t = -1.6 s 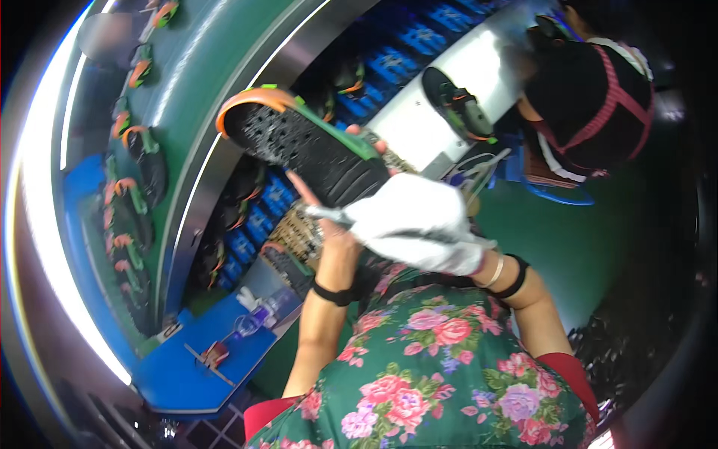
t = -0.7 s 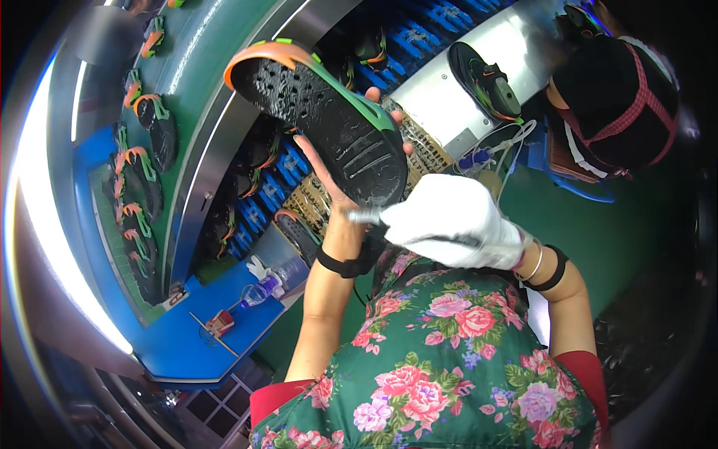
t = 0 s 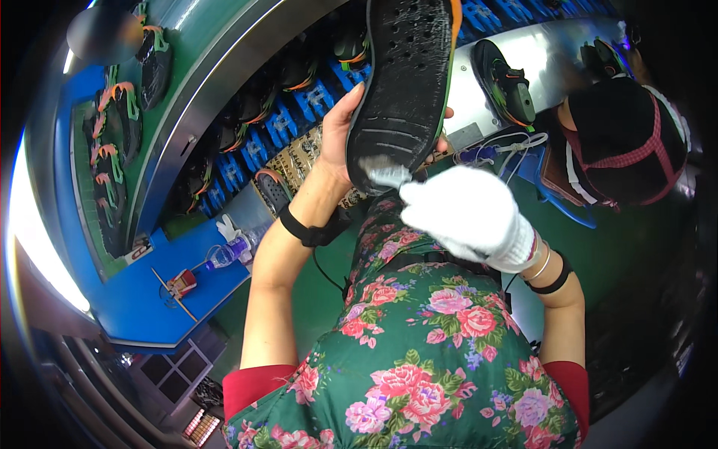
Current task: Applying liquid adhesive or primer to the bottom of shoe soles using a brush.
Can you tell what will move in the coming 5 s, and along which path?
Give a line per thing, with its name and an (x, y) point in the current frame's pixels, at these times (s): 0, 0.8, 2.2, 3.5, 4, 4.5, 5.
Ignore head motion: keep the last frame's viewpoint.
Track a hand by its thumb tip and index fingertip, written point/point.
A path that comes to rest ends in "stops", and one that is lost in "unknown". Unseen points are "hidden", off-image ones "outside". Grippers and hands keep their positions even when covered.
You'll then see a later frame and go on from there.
glue brush with feed tube: (413, 186) (434, 165) (464, 147) (533, 101) (422, 79) (400, 80) (378, 72)
black sole with orange and green trim: (404, 84) (408, 96) hidden hidden outside stops
black sole with orange and green trim: hidden hidden hidden outside (395, 157) (374, 114) (393, 98)
left hand: (350, 77)/(429, 78) (362, 87)/(429, 89) (177, 53)/(223, 7) outside (350, 83)/(385, 90) (310, 108)/(393, 88) (336, 111)/(408, 93)
right hand: (426, 222)/(406, 215) (448, 182)/(447, 167) (474, 153)/(467, 137) (546, 110)/(543, 104) (441, 89)/(428, 73) (416, 105)/(405, 85) (413, 104)/(391, 69)

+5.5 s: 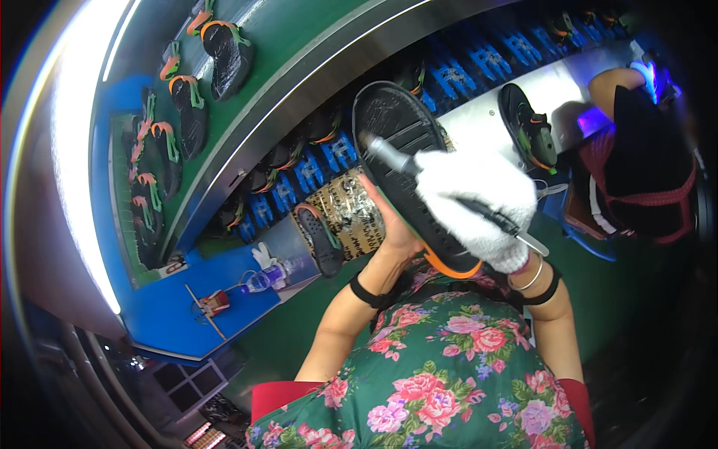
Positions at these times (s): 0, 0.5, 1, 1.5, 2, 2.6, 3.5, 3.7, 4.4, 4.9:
glue brush with feed tube: (417, 171) (411, 170) (415, 204) (425, 204) (438, 220) (443, 226) (453, 233) (458, 226) (458, 238) (445, 237)
black sole with orange and green trim: (411, 177) (401, 165) (391, 164) (384, 150) (376, 149) (378, 143) (400, 135) (404, 133) (421, 150) (462, 168)
left hand: (358, 179)/(411, 149) (356, 174)/(406, 151) (330, 169)/(417, 152) (325, 156)/(411, 137) (313, 156)/(406, 139) (308, 155)/(406, 129) (320, 142)/(425, 119) (328, 138)/(428, 117) (339, 133)/(447, 126) (413, 130)/(464, 154)
right hand: (439, 211)/(427, 184) (426, 214)/(419, 190) (443, 229)/(430, 216) (436, 239)/(426, 228) (452, 237)/(451, 227) (458, 244)/(459, 236) (466, 259)/(461, 250) (470, 253)/(470, 243) (475, 252)/(473, 242) (467, 267)/(455, 265)

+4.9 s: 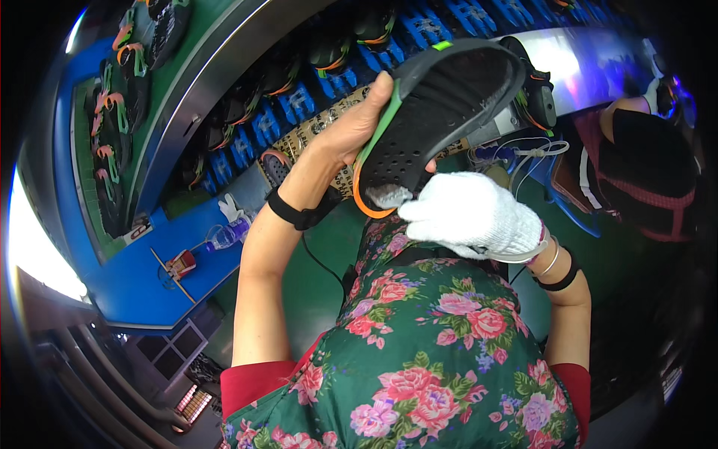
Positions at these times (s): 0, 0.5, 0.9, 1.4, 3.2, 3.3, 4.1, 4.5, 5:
glue brush with feed tube: (406, 201) (456, 137) (454, 138) (436, 134) (401, 139) (409, 127) (412, 157) (417, 203) (416, 224)
black sole with orange and green trim: (432, 118) (416, 124) (425, 120) (387, 116) (358, 55) (354, 57) (349, 45) (384, 55) (426, 69)
left hand: (369, 71)/(437, 101) (386, 90)/(439, 107) (431, 134)/(454, 134) (333, 137)/(400, 102) (313, 84)/(412, 38) (311, 82)/(408, 35) (291, 70)/(384, 18) (306, 56)/(419, 32) (359, 50)/(445, 56)
right hand: (431, 237)/(416, 235) (467, 150)/(465, 136) (468, 145)/(462, 133) (456, 156)/(453, 150) (423, 172)/(418, 156) (428, 167)/(423, 150) (433, 196)/(429, 182) (438, 218)/(432, 206) (441, 248)/(428, 240)

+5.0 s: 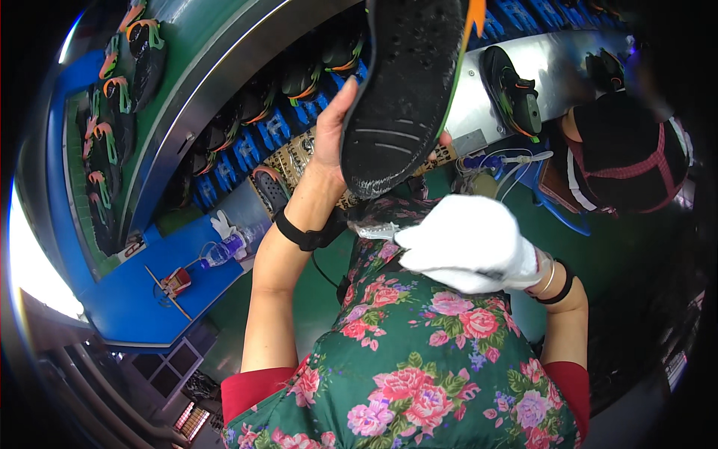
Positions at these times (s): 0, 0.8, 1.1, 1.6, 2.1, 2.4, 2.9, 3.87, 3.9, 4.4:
glue brush with feed tube: (398, 235) (428, 176) (480, 47) (409, 175) (463, 136) (444, 152) (501, 153) (500, 153) (501, 153) (439, 155)
black sole with orange and green trim: (404, 88) (405, 85) (423, 122) (388, 87) (191, 18) (188, 20) (183, 24) stops
black sole with orange and green trim: hidden hidden hidden hidden hidden hidden hidden outside outside (380, 190)
left hand: (342, 72)/(424, 73) (349, 79)/(422, 75) (376, 106)/(441, 114) (334, 82)/(408, 72) (139, 63)/outside (162, 44)/(186, 9) outside (230, 18)/(211, 4) (205, 41)/(185, 27) (335, 103)/(357, 109)
right hand: (424, 256)/(410, 250) (445, 190)/(441, 172) (485, 82)/(476, 59) (429, 187)/(422, 179) (481, 148)/(477, 127) (458, 158)/(450, 140) (516, 156)/(506, 140) (509, 159)/(503, 143) (510, 159)/(504, 143) (454, 168)/(449, 145)

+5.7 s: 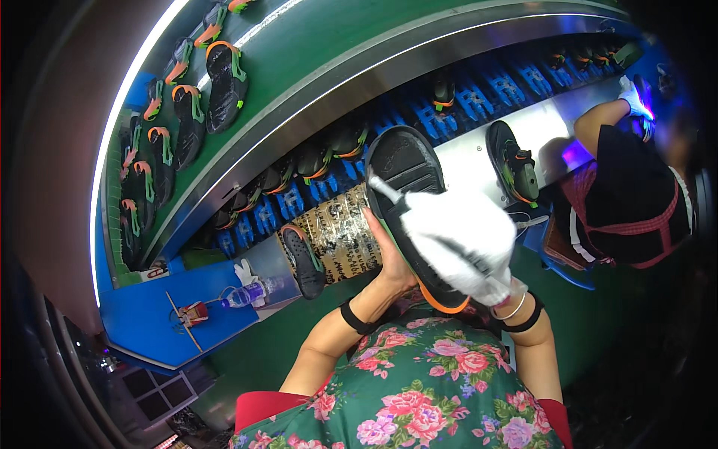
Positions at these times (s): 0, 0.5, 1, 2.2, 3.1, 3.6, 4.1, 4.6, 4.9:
glue brush with feed tube: (404, 204) (430, 186) (417, 212) (417, 200) (447, 216) (445, 236) (453, 236) (456, 243) (460, 243)
black sole with orange and green trim: (413, 213) (407, 207) (398, 196) (409, 189) (409, 183) (401, 175) (405, 169) (416, 164) (420, 159)
left hand: (361, 211)/(423, 193) (361, 207)/(412, 185) (354, 208)/(414, 185) (399, 215)/(408, 181) (354, 183)/(443, 186) (343, 174)/(431, 163) (341, 162)/(434, 156) (347, 153)/(442, 155) (349, 150)/(446, 151)
right hand: (422, 245)/(407, 223) (431, 230)/(427, 208) (426, 246)/(416, 230) (439, 228)/(433, 208) (456, 248)/(452, 232) (457, 257)/(455, 242) (464, 253)/(464, 241) (467, 255)/(468, 243) (473, 255)/(474, 246)

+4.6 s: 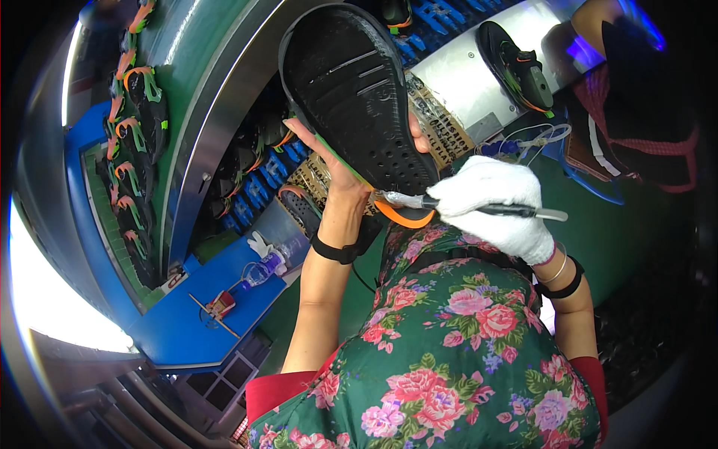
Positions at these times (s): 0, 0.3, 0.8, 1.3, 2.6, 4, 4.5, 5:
glue brush with feed tube: (431, 203) (438, 201) (446, 203) (454, 196) (455, 190) (464, 130) (478, 139) (447, 80)
black sole with orange and green trim: (359, 112) (360, 107) (366, 99) (377, 95) (422, 106) (426, 133) (427, 122) (435, 122)
left hand: (273, 129)/(392, 91) (271, 127)/(394, 86) (270, 124)/(399, 74) (284, 110)/(403, 67) (321, 80)/(451, 86) (423, 140)/(443, 130) (377, 140)/(436, 115) (410, 132)/(458, 119)
right hand: (449, 216)/(446, 203) (458, 214)/(455, 204) (464, 216)/(462, 208) (470, 214)/(472, 202) (477, 222)/(467, 216) (478, 148)/(471, 130) (493, 159)/(492, 141) (462, 163)/(450, 117)

